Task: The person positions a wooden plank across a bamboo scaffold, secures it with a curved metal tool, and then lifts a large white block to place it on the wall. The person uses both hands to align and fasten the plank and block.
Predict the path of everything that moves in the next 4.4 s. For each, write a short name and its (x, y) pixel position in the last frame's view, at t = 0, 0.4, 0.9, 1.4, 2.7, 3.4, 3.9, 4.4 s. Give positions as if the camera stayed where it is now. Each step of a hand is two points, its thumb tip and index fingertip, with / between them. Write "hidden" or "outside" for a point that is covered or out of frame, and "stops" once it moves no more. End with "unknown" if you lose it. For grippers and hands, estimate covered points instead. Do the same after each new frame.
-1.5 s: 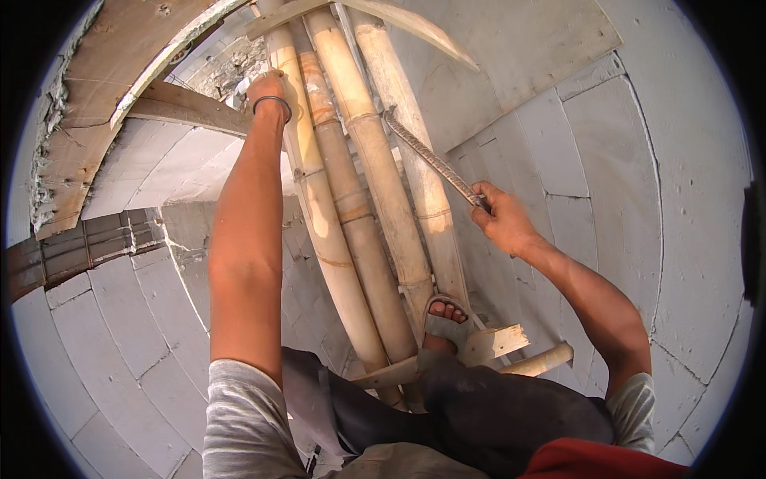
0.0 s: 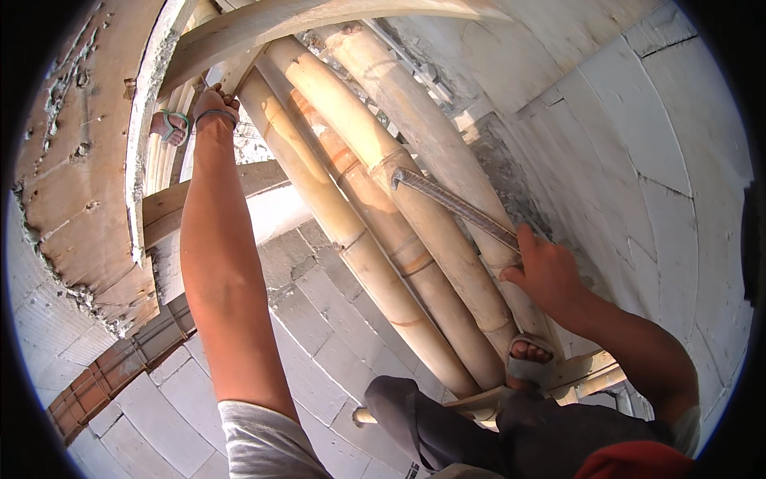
curved metal crowbar: (464, 212) (460, 209) (461, 208) (462, 206) (482, 197) (271, 38) (216, 51) (258, 56)
left hand: (215, 86)/(217, 85) (207, 86)/(210, 81) (197, 86)/(197, 84) (199, 80)/(200, 77) (354, 207)/(334, 192) (356, 200)/(349, 191) (360, 191)/(350, 186) (364, 188)/(357, 184)
right hand: (504, 278)/(523, 245) (503, 275)/(522, 241) (498, 274)/(518, 241) (501, 273)/(521, 239) (526, 238)/(536, 215) (277, 40)/(289, 39) (257, 75)/(225, 78) (296, 64)/(311, 48)

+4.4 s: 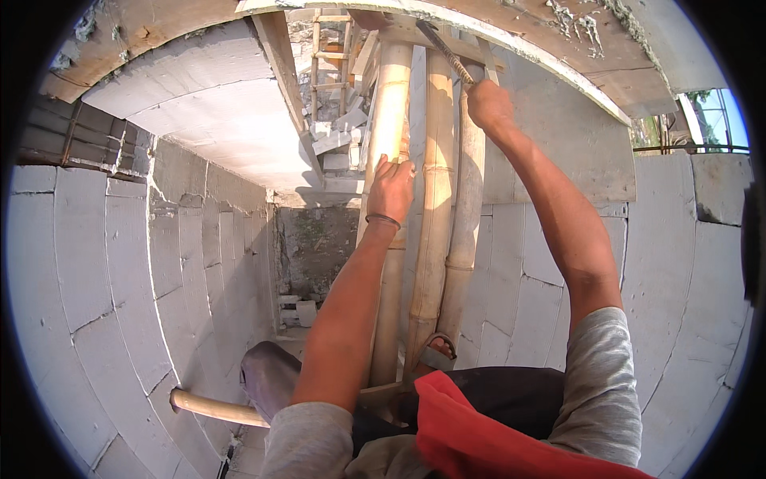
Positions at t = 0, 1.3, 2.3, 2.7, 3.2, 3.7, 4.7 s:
curved metal crowbar: (456, 62) (418, 49) hidden hidden hidden hidden hidden
left hand: (407, 173)/(407, 167) (406, 178)/(409, 171) (287, 409)/(282, 409) (109, 467)/(118, 462) outside unknown
right hand: (469, 92)/(472, 92) (407, 51)/(414, 65) (447, 337)/(449, 298) unknown

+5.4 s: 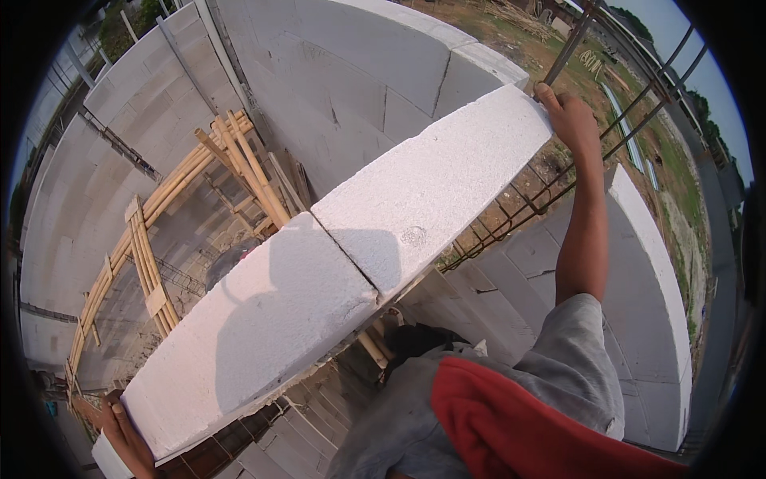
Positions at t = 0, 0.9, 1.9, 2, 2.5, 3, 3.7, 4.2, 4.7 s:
small metal nail: hidden hidden hidden hidden hidden (121, 423) (149, 429) (146, 423) (146, 430)
left hand: (110, 401)/(116, 395) (115, 419)/(129, 426) (116, 410)/(130, 423) (116, 410)/(130, 423) (117, 411)/(131, 424) (123, 413)/(134, 426) (150, 426)/(146, 438) (147, 424)/(145, 439) (146, 430)/(141, 437)
right hand: (537, 87)/(557, 109) (550, 88)/(571, 111) (545, 86)/(566, 108) (545, 85)/(566, 107) (543, 84)/(566, 105) (536, 86)/(561, 102) (513, 87)/(538, 101) (513, 88)/(537, 102) (523, 91)/(545, 108)

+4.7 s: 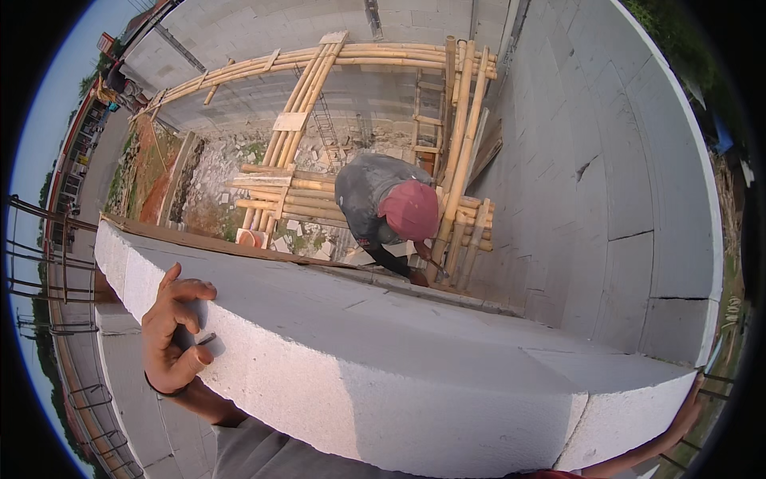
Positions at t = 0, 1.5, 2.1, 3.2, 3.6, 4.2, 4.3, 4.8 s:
left hand: (211, 353)/(188, 329) (207, 342)/(188, 320) (207, 341)/(189, 317) (206, 342)/(188, 319) (204, 339)/(184, 316) (199, 343)/(177, 318) (202, 343)/(181, 318) (205, 337)/(185, 314)
right hand: (695, 361)/(688, 376) (698, 379)/(686, 399) (698, 378)/(684, 401) (700, 378)/(689, 395) (677, 394)/(667, 409) (682, 389)/(672, 406) (683, 388)/(673, 406) (696, 379)/(685, 398)

